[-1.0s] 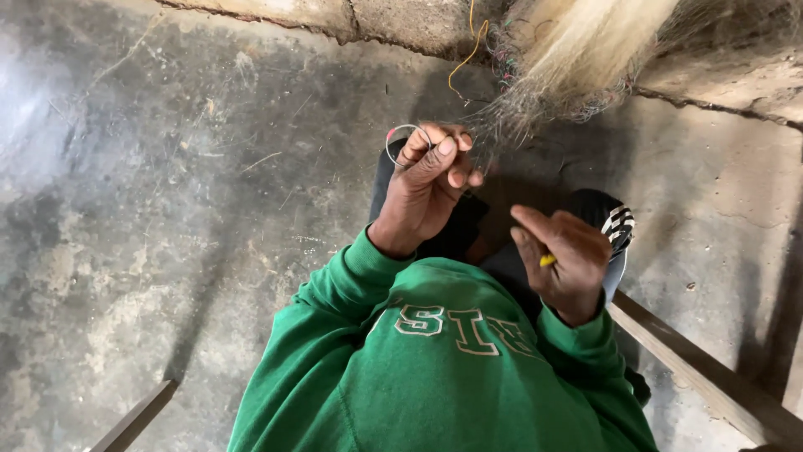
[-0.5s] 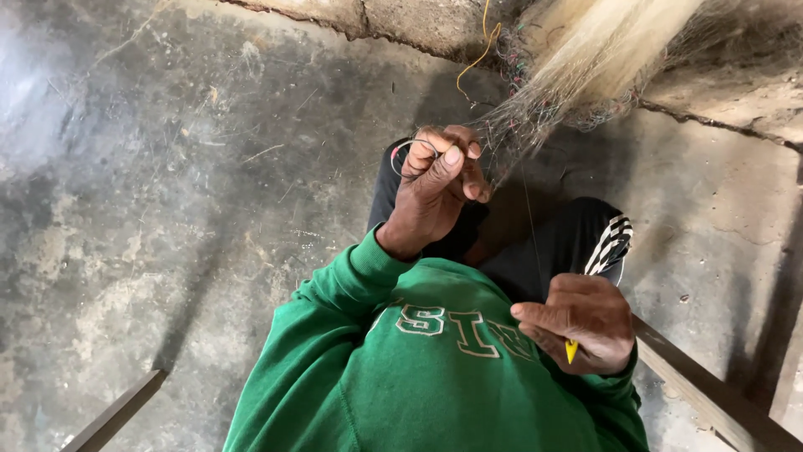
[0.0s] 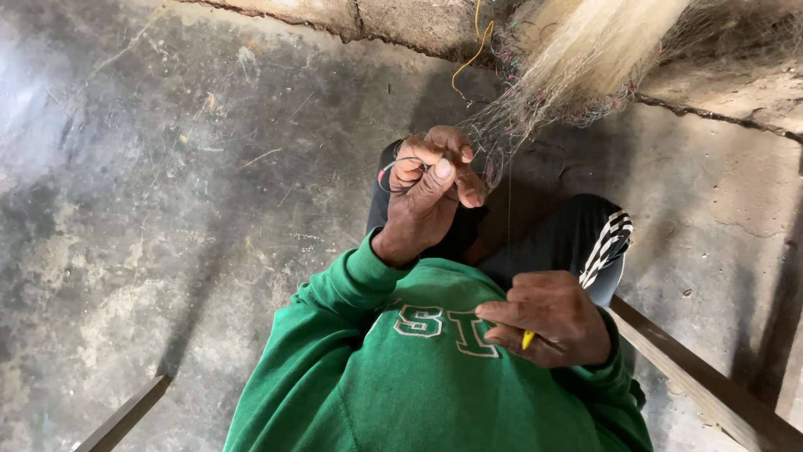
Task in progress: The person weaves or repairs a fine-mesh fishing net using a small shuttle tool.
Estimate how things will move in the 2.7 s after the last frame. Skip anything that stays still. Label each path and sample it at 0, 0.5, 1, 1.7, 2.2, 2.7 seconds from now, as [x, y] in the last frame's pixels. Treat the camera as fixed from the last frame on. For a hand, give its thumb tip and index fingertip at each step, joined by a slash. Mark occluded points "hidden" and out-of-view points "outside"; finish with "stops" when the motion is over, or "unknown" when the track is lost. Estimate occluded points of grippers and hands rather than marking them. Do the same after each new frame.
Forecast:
yellow net shuttle: [527, 339] [504, 323] [561, 195] [564, 242] [582, 247] [559, 291]
left hand: [446, 170]/[443, 173] [438, 174]/[435, 173] [449, 175]/[445, 167] [443, 163]/[434, 158] [441, 171]/[435, 169] [431, 170]/[427, 165]
right hand: [486, 337]/[478, 311] [494, 356]/[456, 292] [532, 203]/[524, 174] [537, 238]/[541, 221] [541, 229]/[542, 217] [517, 280]/[511, 264]

